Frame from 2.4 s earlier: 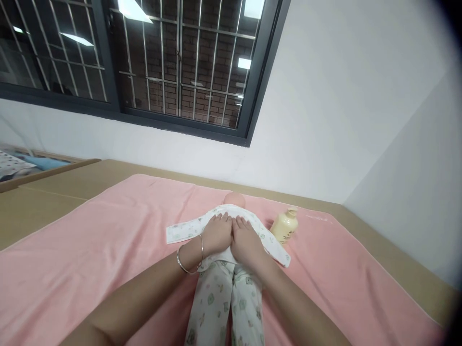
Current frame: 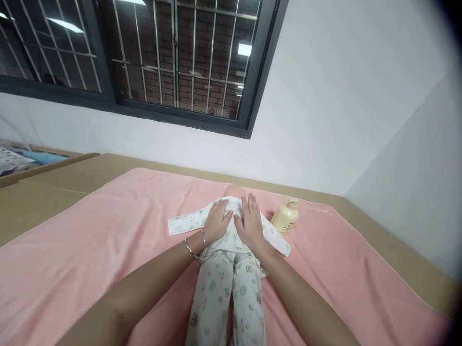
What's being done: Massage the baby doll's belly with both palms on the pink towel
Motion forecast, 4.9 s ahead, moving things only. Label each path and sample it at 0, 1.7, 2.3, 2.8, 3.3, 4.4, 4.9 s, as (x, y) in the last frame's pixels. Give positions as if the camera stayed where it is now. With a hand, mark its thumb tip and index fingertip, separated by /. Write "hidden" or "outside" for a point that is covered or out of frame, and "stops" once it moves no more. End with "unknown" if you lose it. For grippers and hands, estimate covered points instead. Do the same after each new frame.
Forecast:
left hand: (231, 210)/(231, 201) (260, 193)/(275, 199) (232, 195)/(248, 204) (233, 198)/(255, 206) (226, 219)/(252, 217) (221, 196)/(247, 195) (232, 197)/(248, 203)
right hand: (237, 214)/(240, 199) (278, 202)/(280, 203) (259, 202)/(264, 190) (214, 248)/(226, 219) (239, 275)/(243, 230) (201, 321)/(223, 248) (225, 234)/(228, 205)

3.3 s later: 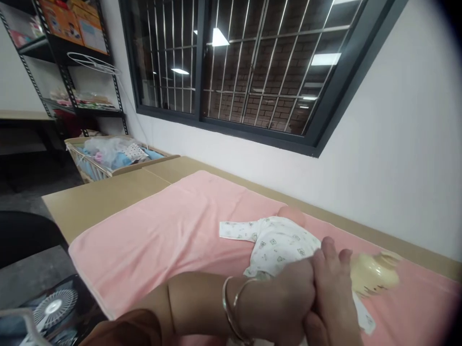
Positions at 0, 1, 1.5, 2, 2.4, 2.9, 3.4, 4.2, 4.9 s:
baby doll in white patterned pajamas: (278, 261) (278, 261) (278, 261) (284, 268) (280, 269) (282, 270) (289, 272) stops
left hand: (289, 238)/(321, 248) (292, 212)/(322, 220) (294, 215)/(314, 229) (287, 223)/(294, 227) (285, 223)/(288, 220) (282, 220)/(288, 224) (284, 224)/(287, 221) (289, 230)/(286, 221) (292, 231)/(287, 225)
right hand: (305, 309)/(319, 259) (258, 331)/(293, 269) (281, 253)/(289, 224) (292, 238)/(290, 226) (282, 245)/(283, 229) (282, 244)/(277, 228) (295, 238)/(303, 233) (300, 234)/(302, 228) (300, 235)/(300, 232)

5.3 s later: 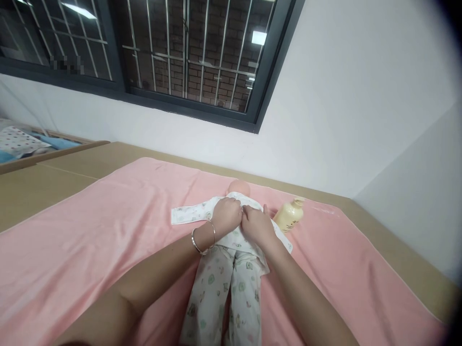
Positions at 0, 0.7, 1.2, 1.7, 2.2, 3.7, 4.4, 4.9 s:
left hand: (238, 207)/(238, 210) (240, 210)/(239, 210) (237, 203)/(235, 196) stops
right hand: (244, 210)/(240, 212) (247, 209)/(242, 212) (244, 206)/(246, 199) (245, 206)/(247, 200) (245, 209)/(249, 204) (246, 205)/(247, 201) stops

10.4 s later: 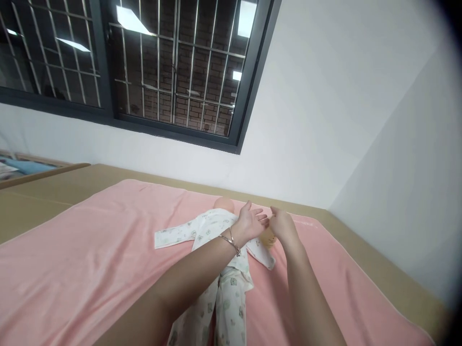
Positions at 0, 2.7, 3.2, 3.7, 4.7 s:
baby doll in white patterned pajamas: (219, 240) (219, 240) (219, 240) (219, 240) (216, 258)

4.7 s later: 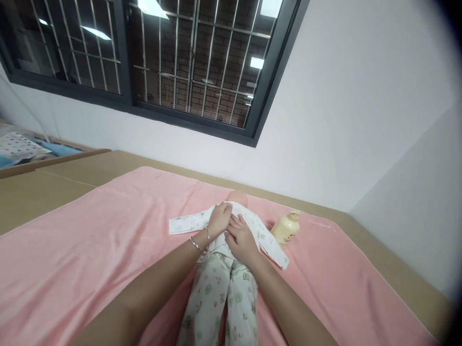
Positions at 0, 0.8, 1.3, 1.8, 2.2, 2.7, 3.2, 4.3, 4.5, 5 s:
left hand: (231, 205)/(234, 214) (230, 206)/(235, 211) (224, 201)/(232, 208) (223, 203)/(229, 202) (226, 203)/(232, 204) (232, 211)/(234, 204) (237, 215)/(236, 215) (240, 215)/(233, 210) (239, 216)/(233, 207) (235, 211)/(231, 208)
right hand: (228, 234)/(217, 225) (235, 221)/(238, 210) (233, 223)/(229, 213) (229, 227)/(224, 217) (233, 226)/(231, 213) (241, 218)/(243, 209) (241, 221)/(241, 215) (246, 216)/(244, 212) stops

